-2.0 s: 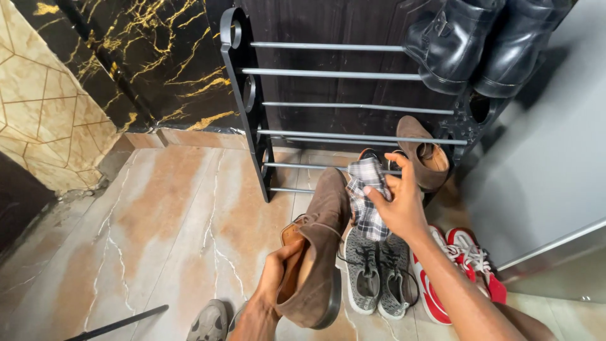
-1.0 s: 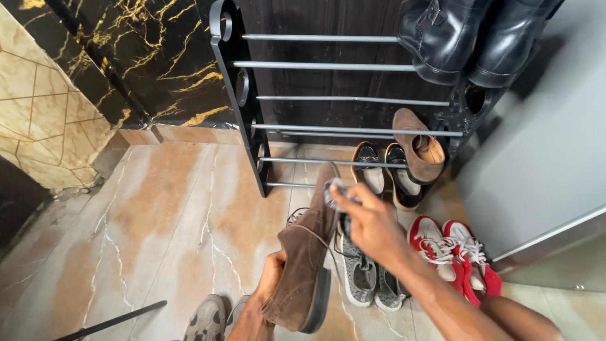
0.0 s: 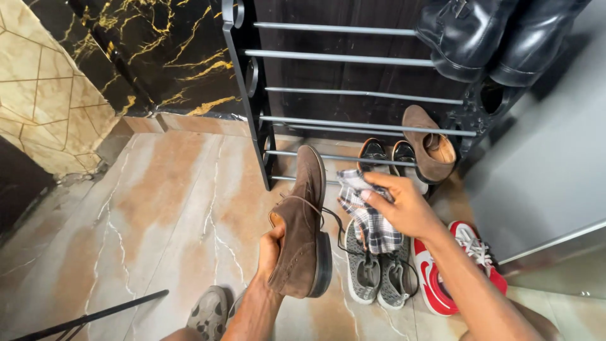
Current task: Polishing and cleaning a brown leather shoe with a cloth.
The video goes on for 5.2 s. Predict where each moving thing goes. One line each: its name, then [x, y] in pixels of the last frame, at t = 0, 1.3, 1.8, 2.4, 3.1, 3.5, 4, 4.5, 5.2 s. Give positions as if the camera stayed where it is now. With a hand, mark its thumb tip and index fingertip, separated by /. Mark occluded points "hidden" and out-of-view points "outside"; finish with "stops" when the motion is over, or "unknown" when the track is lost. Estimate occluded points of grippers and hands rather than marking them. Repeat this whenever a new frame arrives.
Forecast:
brown suede lace-up shoe: [303, 225] [279, 209] [268, 212] [295, 207] [324, 215] [314, 210] [311, 208] [311, 209] [328, 228]
plaid cloth: [369, 213] [341, 227] [319, 242] [326, 224] [330, 185] [345, 200] [369, 226] [388, 247] [337, 202]
left hand: [287, 225]/[310, 223] [266, 213]/[276, 198] [253, 212]/[258, 196] [280, 213]/[295, 200] [303, 215]/[326, 206] [296, 214]/[317, 201] [292, 212]/[311, 201] [293, 212]/[305, 202] [310, 217]/[316, 209]
right hand: [361, 207]/[344, 189] [342, 214]/[320, 189] [331, 257]/[302, 246] [343, 222]/[318, 209] [345, 199]/[323, 178] [348, 204]/[326, 183] [337, 213]/[346, 201] [354, 236]/[355, 235] [296, 182]/[284, 176]

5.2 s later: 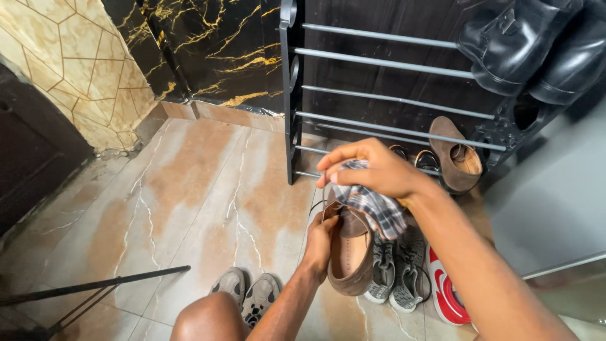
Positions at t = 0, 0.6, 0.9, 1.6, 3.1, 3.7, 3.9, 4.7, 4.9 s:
brown suede lace-up shoe: [349, 230] [342, 209] [341, 212] [320, 195] [287, 202] [292, 219] [299, 215] [304, 211] [305, 205]
plaid cloth: [371, 204] [379, 173] [348, 188] [352, 221] [323, 232] [340, 235] [332, 235] [361, 211] [336, 230]
left hand: [333, 218]/[339, 210] [326, 209]/[347, 205] [323, 211]/[342, 207] [309, 200]/[309, 193] [307, 191]/[309, 198] [268, 194]/[302, 199] [272, 191]/[307, 197] [293, 187]/[309, 199] [297, 188]/[312, 197]
right hand: [333, 180]/[320, 172] [362, 157]/[355, 142] [367, 202]/[348, 182] [343, 230]/[347, 212] [339, 249]/[318, 227] [356, 242]/[331, 217] [347, 259]/[321, 235] [377, 225]/[350, 207] [366, 234]/[336, 216]

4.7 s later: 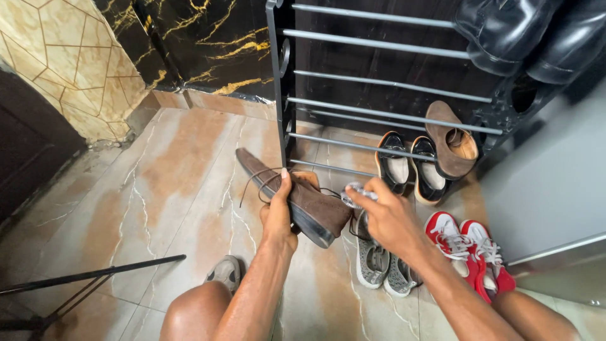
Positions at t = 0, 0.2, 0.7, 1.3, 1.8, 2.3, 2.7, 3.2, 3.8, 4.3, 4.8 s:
brown suede lace-up shoe: [297, 197] [299, 191] [336, 212] [337, 232] [341, 235] [336, 232] [328, 254] [335, 247] [338, 238] [341, 236] [347, 236]
plaid cloth: [355, 195] [329, 215] [371, 179] [356, 196] [375, 183] [352, 201] [338, 214] [343, 207] [344, 209] [357, 199] [364, 191]
left hand: [286, 173]/[303, 185] [290, 173]/[306, 183] [339, 220]/[334, 208] [351, 245]/[347, 226] [354, 252]/[354, 229] [350, 247]/[348, 225] [347, 242]/[345, 221] [352, 237]/[347, 224] [355, 255]/[350, 224] [355, 261]/[348, 224] [350, 259]/[347, 216]
right hand: [371, 209]/[344, 192] [360, 218]/[329, 201] [386, 188]/[370, 165] [379, 201]/[354, 191] [387, 203]/[361, 184] [363, 219]/[340, 201] [358, 226]/[330, 214] [365, 219]/[334, 205] [353, 229]/[330, 222] [369, 217]/[340, 209] [375, 207]/[348, 196]

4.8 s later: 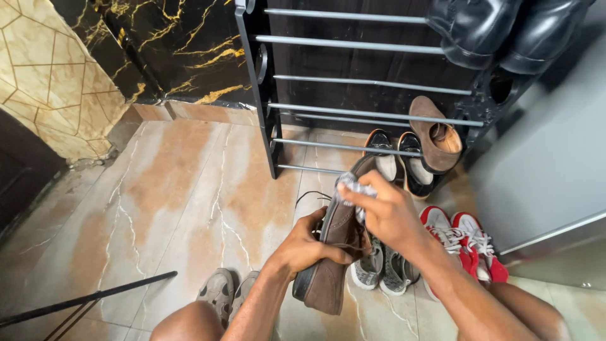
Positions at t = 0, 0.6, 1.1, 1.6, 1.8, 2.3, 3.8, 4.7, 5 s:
brown suede lace-up shoe: [339, 235] [342, 238] [343, 233] [344, 234] [347, 235] [340, 232] [302, 220] [287, 210] [293, 210]
plaid cloth: [352, 189] [404, 162] [404, 174] [406, 182] [378, 167] [351, 188] [335, 205] [310, 234] [356, 216]
left hand: [344, 258]/[338, 215] [337, 271]/[347, 223] [335, 268]/[345, 227] [329, 242]/[341, 225] [331, 244]/[339, 213] [322, 244]/[333, 216] [286, 209]/[308, 205] [254, 210]/[264, 217] [267, 205]/[260, 222]
right hand: [365, 204]/[336, 195] [415, 166]/[406, 137] [413, 173]/[401, 146] [413, 163]/[416, 141] [386, 187]/[367, 164] [375, 196]/[351, 186] [351, 214]/[337, 197] [333, 248]/[309, 225] [356, 205]/[347, 183]

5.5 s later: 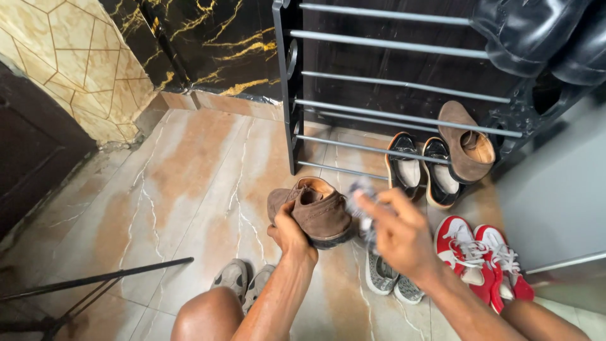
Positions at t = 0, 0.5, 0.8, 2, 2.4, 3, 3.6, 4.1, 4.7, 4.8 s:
brown suede lace-up shoe: [312, 210] [315, 209] [308, 201] [318, 189] [326, 199] [333, 205] [333, 206] [347, 217] [330, 205] [324, 195]
plaid cloth: [363, 207] [362, 200] [343, 221] [379, 254] [380, 251] hidden hidden [371, 214] [385, 205] [347, 221]
left hand: [290, 203]/[279, 216] [294, 202]/[295, 197] [294, 196]/[272, 192] [310, 192]/[294, 182] [298, 188]/[301, 181] [326, 200]/[307, 185] [333, 209]/[310, 187] [352, 229]/[319, 195] [328, 211]/[304, 183] [327, 207]/[301, 182]
right hand: [382, 216]/[357, 197] [381, 211]/[351, 193] [377, 223]/[344, 205] [369, 249]/[353, 235] [356, 241]/[356, 219] [357, 229]/[355, 227] [354, 232]/[355, 230] [362, 213]/[359, 202] [379, 181]/[392, 178] [353, 208]/[367, 204]

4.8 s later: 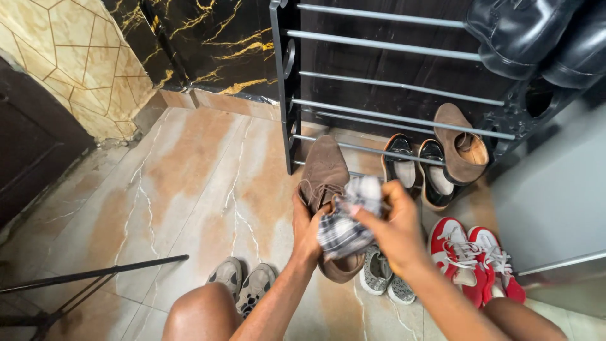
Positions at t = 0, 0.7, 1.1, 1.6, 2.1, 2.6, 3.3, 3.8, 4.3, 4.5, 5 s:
brown suede lace-up shoe: [326, 194] [323, 188] [342, 178] [329, 181] [328, 173] [330, 184] [309, 176] [339, 186] [329, 203] [314, 195] [306, 187]
plaid cloth: [348, 220] hidden hidden [332, 235] [331, 239] [330, 243] [381, 223] [366, 255] [380, 251] [376, 221] [358, 285]
left hand: [329, 206]/[302, 181] [322, 199]/[292, 173] [338, 203]/[304, 155] [323, 198]/[296, 166] [325, 197]/[295, 160] [321, 200]/[295, 163] [309, 194]/[270, 158] [315, 188]/[302, 158] [319, 182]/[324, 189] [321, 186]/[274, 187] [324, 196]/[267, 177]
right hand: [355, 207]/[369, 203] [342, 252]/[339, 251] [336, 251]/[337, 243] [330, 245]/[323, 223] [345, 224]/[338, 213] [328, 237]/[322, 219] [369, 208]/[361, 195] [354, 231]/[343, 220] [363, 222]/[350, 219] [370, 207]/[364, 186] [359, 270]/[340, 268]

